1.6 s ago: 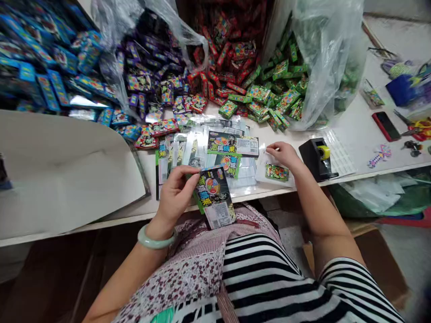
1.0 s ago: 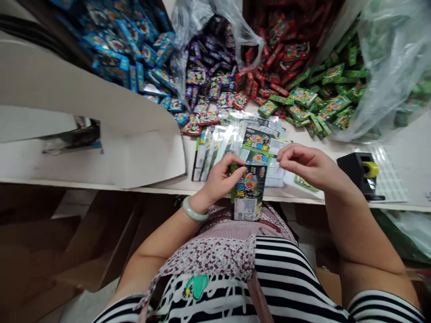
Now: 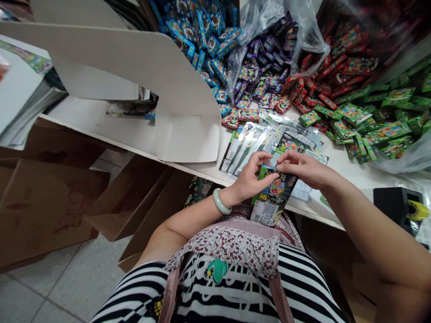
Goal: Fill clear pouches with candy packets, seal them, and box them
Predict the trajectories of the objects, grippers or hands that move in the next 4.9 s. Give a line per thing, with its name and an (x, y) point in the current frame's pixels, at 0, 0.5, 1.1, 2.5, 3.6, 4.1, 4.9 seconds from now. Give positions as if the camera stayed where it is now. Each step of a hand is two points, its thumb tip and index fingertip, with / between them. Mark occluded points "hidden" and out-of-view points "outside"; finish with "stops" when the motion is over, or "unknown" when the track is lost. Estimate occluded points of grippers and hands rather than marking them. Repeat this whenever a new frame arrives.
printed pouch filled with candy: (273, 196) (197, 112) (192, 129) stops
strip of small white labels: hidden hidden hidden hidden (334, 189) (347, 189) (348, 192)
left hand: (277, 176)/(271, 159) (184, 135)/(183, 123) (196, 140)/(198, 126) (283, 176)/(288, 175) (320, 205)/(330, 205) (332, 178)/(325, 174) (335, 179)/(335, 175)
right hand: (273, 170)/(280, 168) (276, 165)/(275, 167) (299, 192)/(296, 192) (362, 212)/(360, 210) (344, 207)/(342, 198) (367, 207)/(358, 203) (363, 204)/(363, 199)

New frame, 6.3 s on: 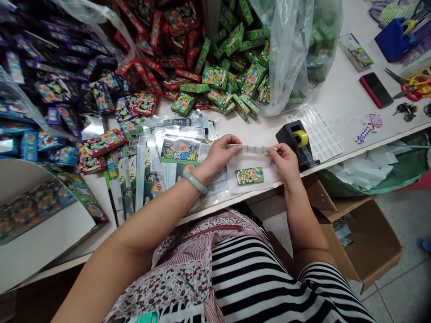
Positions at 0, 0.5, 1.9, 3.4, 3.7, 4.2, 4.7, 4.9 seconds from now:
clear pouch with black and green card: (190, 151) (190, 151) (190, 151) (190, 151) (190, 151) (190, 151) (196, 157) (193, 156)
strip of small white labels: (255, 150) (253, 151) (252, 156) (244, 154) (244, 155) (245, 152) (241, 154) (238, 157)
left hand: (243, 148)/(240, 147) (243, 150)/(240, 147) (244, 153)/(241, 152) (240, 151)/(236, 155) (241, 150)/(238, 153) (242, 151)/(240, 152) (199, 169)/(204, 138) (200, 169)/(205, 143)
right hand: (267, 148)/(271, 151) (266, 151)/(270, 149) (258, 157)/(262, 157) (251, 155)/(254, 157) (251, 155)/(254, 158) (252, 154)/(255, 156) (250, 147)/(249, 142) (244, 146)/(243, 142)

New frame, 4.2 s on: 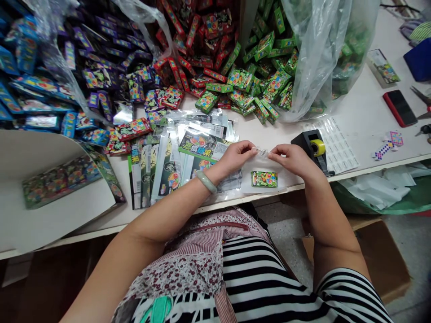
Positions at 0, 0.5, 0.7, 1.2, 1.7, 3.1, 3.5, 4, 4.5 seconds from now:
clear pouch with black and green card: (206, 144) (214, 152) (213, 151) (205, 153) (157, 169) (147, 174) (162, 192) (173, 210) (169, 224)
left hand: (258, 152)/(256, 153) (214, 165)/(222, 135) (215, 165)/(223, 141) (201, 172)/(206, 164) (159, 156)/(157, 129) (129, 170)/(129, 151) (146, 185)/(148, 170) unknown
right hand: (268, 157)/(269, 159) (267, 150)/(266, 145) (262, 148)/(261, 144) (214, 159)/(218, 141) (161, 140)/(159, 143) (146, 193)/(159, 175) (179, 216)/(197, 205) (182, 207)/(190, 186) (176, 197)/(167, 170)

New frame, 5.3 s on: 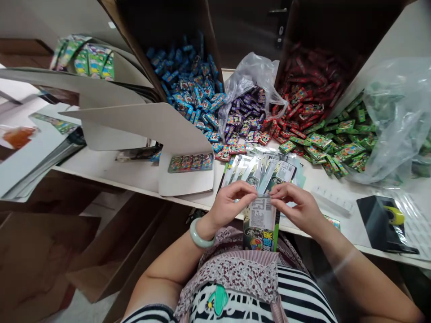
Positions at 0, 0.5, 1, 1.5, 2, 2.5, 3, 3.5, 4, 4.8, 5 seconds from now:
clear pouch with black and green card: (261, 223) (261, 226) (262, 224) (266, 215) (265, 214) (265, 213) (264, 216) (261, 216) (256, 198) (250, 181) (254, 184)
green candy packet: hidden hidden hidden hidden hidden hidden hidden hidden (336, 164) (313, 173) (302, 175)
left hand: (257, 197)/(255, 195) (256, 199)/(256, 201) (254, 201)/(258, 198) (260, 187)/(259, 187) (258, 187)/(257, 185) (257, 187)/(257, 186) (264, 190)/(263, 192) (264, 192)/(259, 185) unknown
right hand: (270, 201)/(274, 202) (270, 197)/(273, 201) (274, 200)/(271, 198) (307, 198)/(304, 187) (349, 205)/(347, 205) (358, 204)/(356, 204) (267, 188)/(269, 190) (261, 187)/(263, 185) (334, 168)/(336, 166) (318, 175)/(316, 171) (305, 170)/(301, 169)

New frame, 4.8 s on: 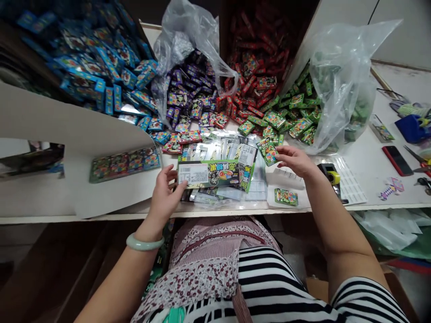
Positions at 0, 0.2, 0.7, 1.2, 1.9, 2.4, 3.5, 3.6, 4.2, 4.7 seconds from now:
clear pouch with black and green card: (209, 174) (212, 177) (204, 174) (202, 170) (209, 180) (209, 175) (198, 172) (197, 172) (199, 171) (194, 166)
green candy packet: (270, 154) (260, 159) (246, 157) (250, 146) (240, 175) (229, 168) hidden hidden hidden hidden
red candy packet: hidden hidden hidden hidden hidden hidden (222, 116) (222, 115) (213, 117) (231, 123)
left hand: (187, 180)/(174, 166) (203, 187)/(195, 163) (214, 189)/(214, 160) (213, 186)/(208, 153) (219, 196)/(217, 163) (220, 190)/(215, 156) (211, 189)/(201, 152) (211, 189)/(201, 153) (211, 188)/(201, 152) (209, 181)/(194, 147)
right hand: (274, 157)/(273, 152) (262, 153)/(260, 152) (248, 162)/(252, 149) (250, 160)/(247, 137) (243, 185)/(231, 166) (233, 169)/(225, 157) (216, 127)/(228, 113) (217, 124)/(228, 111) (209, 122)/(220, 107) (230, 119)/(234, 108)

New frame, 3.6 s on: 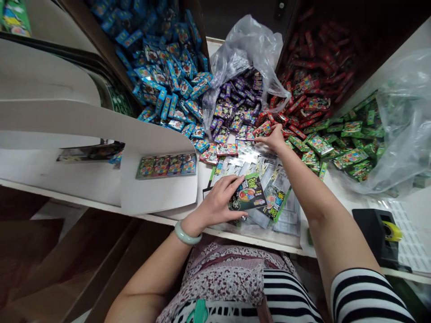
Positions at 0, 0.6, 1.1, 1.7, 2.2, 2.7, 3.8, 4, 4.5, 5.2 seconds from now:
clear pouch with black and green card: (238, 194) (239, 193) (235, 186) (240, 194) (242, 194) (236, 193) (235, 187) (238, 193) (243, 203) (243, 200)
red candy packet: (263, 130) (253, 131) (283, 149) (281, 195) (270, 192) hidden hidden hidden hidden hidden
purple candy packet: hidden hidden hidden hidden hidden (239, 118) (266, 172) (292, 164) (279, 201) hidden
left hand: (248, 215)/(247, 176) (247, 213)/(246, 174) (245, 203)/(239, 168) (250, 211)/(251, 177) (252, 210)/(250, 175) (248, 216)/(239, 171) (248, 204)/(238, 169) (249, 212)/(242, 174) (254, 222)/(253, 184) (254, 222)/(247, 180)
right hand: (255, 139)/(269, 128) (248, 136)/(261, 122) (284, 146)/(288, 134) (282, 190)/(283, 181) (269, 187)/(269, 180) (236, 126)/(242, 114) (264, 186)/(269, 169) (283, 181)/(284, 156) (286, 210)/(267, 190) (271, 172)/(265, 156)

